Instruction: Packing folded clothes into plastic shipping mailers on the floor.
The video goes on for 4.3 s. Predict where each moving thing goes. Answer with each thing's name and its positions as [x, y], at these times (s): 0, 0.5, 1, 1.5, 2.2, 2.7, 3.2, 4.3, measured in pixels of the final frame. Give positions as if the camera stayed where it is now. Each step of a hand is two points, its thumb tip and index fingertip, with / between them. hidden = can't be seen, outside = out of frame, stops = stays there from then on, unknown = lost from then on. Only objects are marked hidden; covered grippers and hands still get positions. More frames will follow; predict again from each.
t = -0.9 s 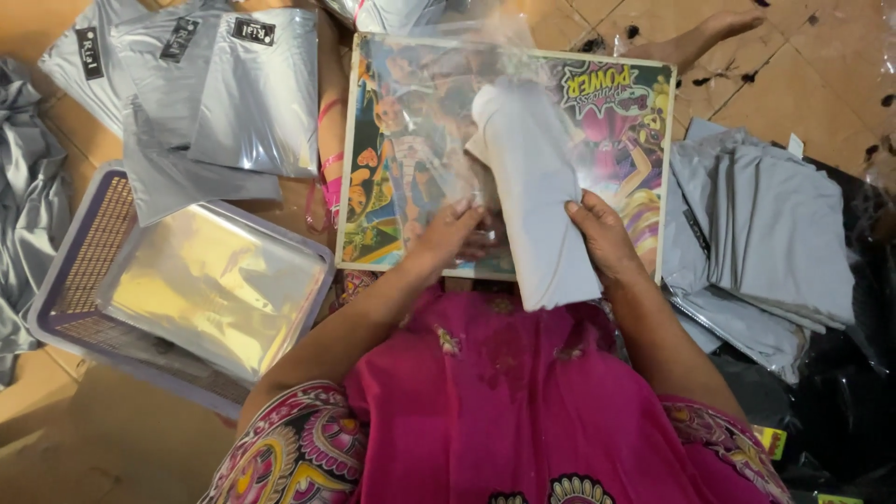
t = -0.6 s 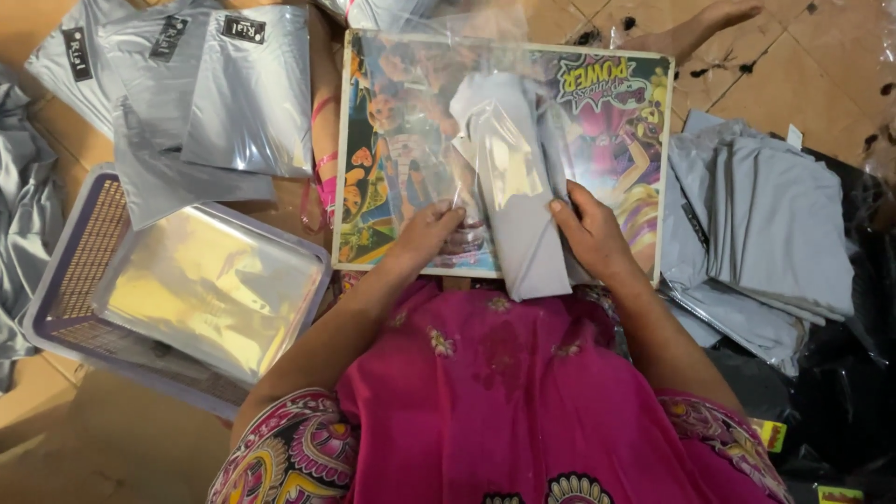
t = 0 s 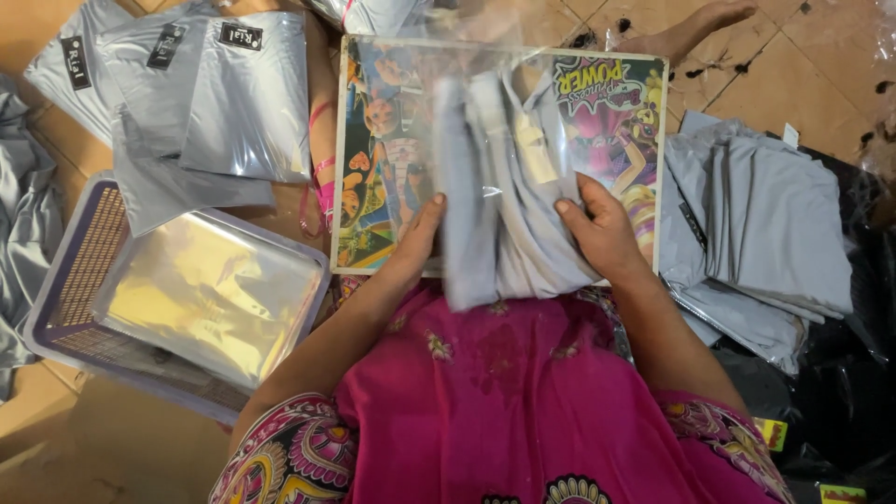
clear plastic bag: [504, 140] [513, 140] [519, 139] [519, 139] [516, 137] [520, 142] [520, 142] [505, 159]
left hand: [443, 184]/[439, 195] [459, 227]/[462, 204] [478, 226]/[478, 200] [477, 226]/[480, 205] [473, 226]/[477, 205] [453, 216]/[452, 199] [448, 214]/[435, 181] [416, 241]/[422, 256]
right hand: [560, 202]/[560, 172] [601, 206]/[609, 195] [499, 195]/[496, 157] [485, 194]/[485, 148] [488, 187]/[499, 137] [495, 231]/[512, 185] [575, 210]/[578, 190] [572, 255]/[567, 257]

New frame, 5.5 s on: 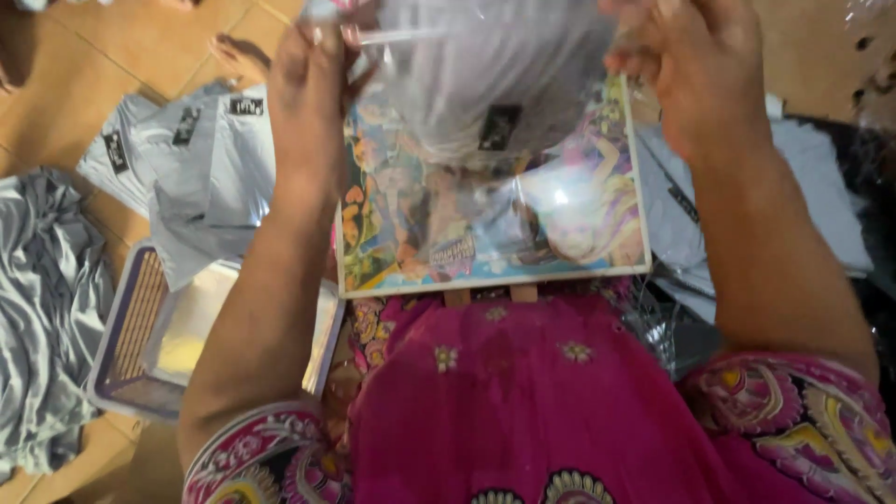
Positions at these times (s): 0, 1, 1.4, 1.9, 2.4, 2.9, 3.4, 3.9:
folded grey garment: [483, 73] [483, 141] [486, 140] [484, 134] [484, 131] [485, 127] [485, 122] [497, 146]
clear plastic bag: [483, 81] [491, 151] [492, 150] [491, 145] [491, 143] [490, 139] [490, 134] [499, 160]
left hand: [327, 27]/[342, 48] [467, 243]/[487, 227] [467, 241]/[487, 229] [465, 244]/[488, 228] [465, 244]/[489, 228] [463, 243]/[490, 226] [463, 245]/[489, 227] [456, 261]/[472, 240]
right hand: outside [521, 249]/[517, 241] [505, 269]/[509, 264] [504, 272]/[504, 259] [505, 270]/[508, 258] [503, 260]/[503, 257] [500, 263]/[501, 254] [646, 364]/[653, 362]

